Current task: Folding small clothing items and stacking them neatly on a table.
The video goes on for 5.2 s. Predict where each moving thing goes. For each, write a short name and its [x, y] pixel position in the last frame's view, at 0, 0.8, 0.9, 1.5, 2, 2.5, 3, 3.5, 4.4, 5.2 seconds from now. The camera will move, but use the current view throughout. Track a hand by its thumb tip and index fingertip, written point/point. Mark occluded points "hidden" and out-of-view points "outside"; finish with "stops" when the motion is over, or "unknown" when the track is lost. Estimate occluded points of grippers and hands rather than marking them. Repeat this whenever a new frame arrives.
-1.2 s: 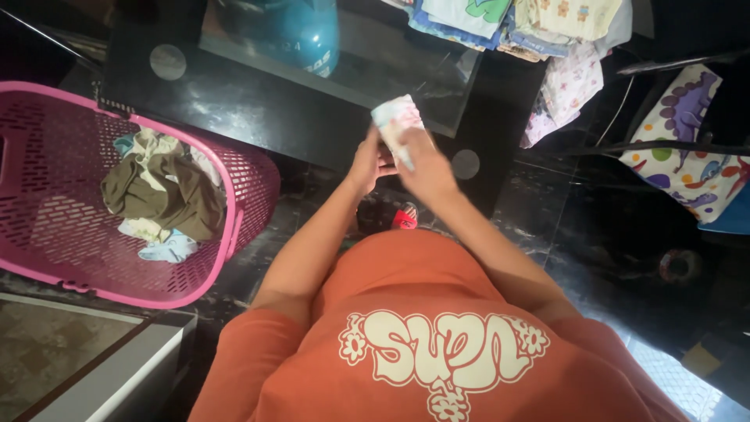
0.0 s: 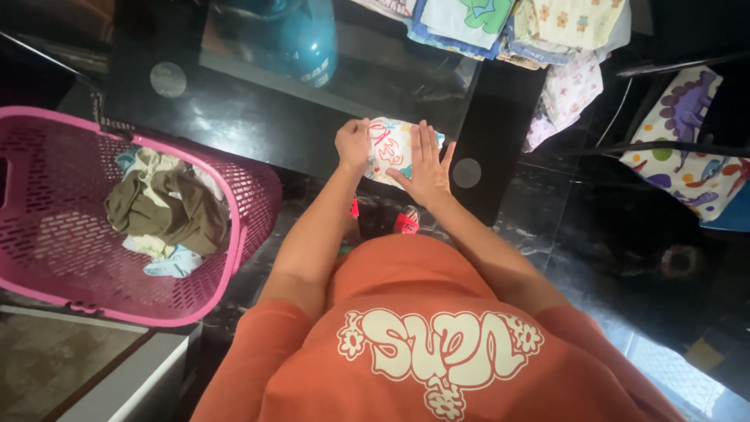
white garment with colorful print: [398, 150] [402, 151] [403, 152] [438, 145] [580, 31] outside outside outside outside outside
olive green garment: [168, 210] [168, 210] [168, 210] [168, 210] [168, 210] [168, 210] [168, 210] [168, 210] [168, 210] [314, 172]
left hand: [367, 119]/[371, 129] [388, 114]/[385, 116] [379, 114]/[375, 119] [429, 141]/[427, 128] outside/[561, 3] outside outside outside [298, 203]/[266, 194] [281, 223]/[263, 208]
right hand: [387, 171]/[419, 126] [400, 165]/[422, 128] [401, 164]/[424, 127] [450, 150]/[485, 129] [638, 7]/[622, 7] outside outside outside [302, 149]/[288, 145] [268, 169]/[270, 171]

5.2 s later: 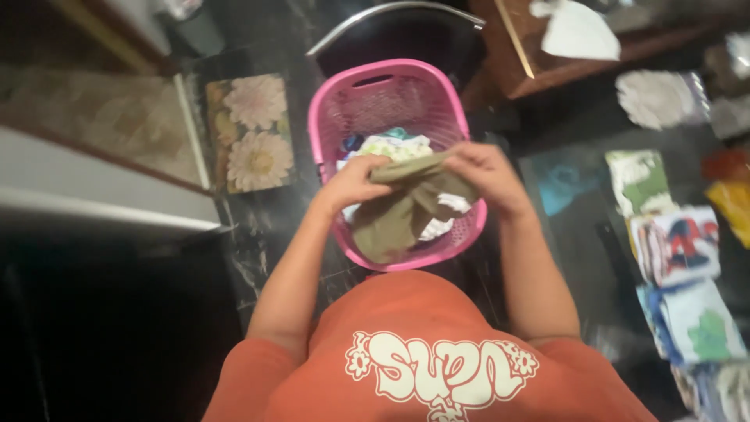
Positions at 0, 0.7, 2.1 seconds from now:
olive green garment: [404, 202] [568, 230] [532, 208]
left hand: [390, 191]/[393, 171] [561, 163]/[561, 148] [546, 215]/[543, 221]
right hand: [450, 163]/[443, 165] [648, 253]/[639, 245] [551, 225]/[555, 220]

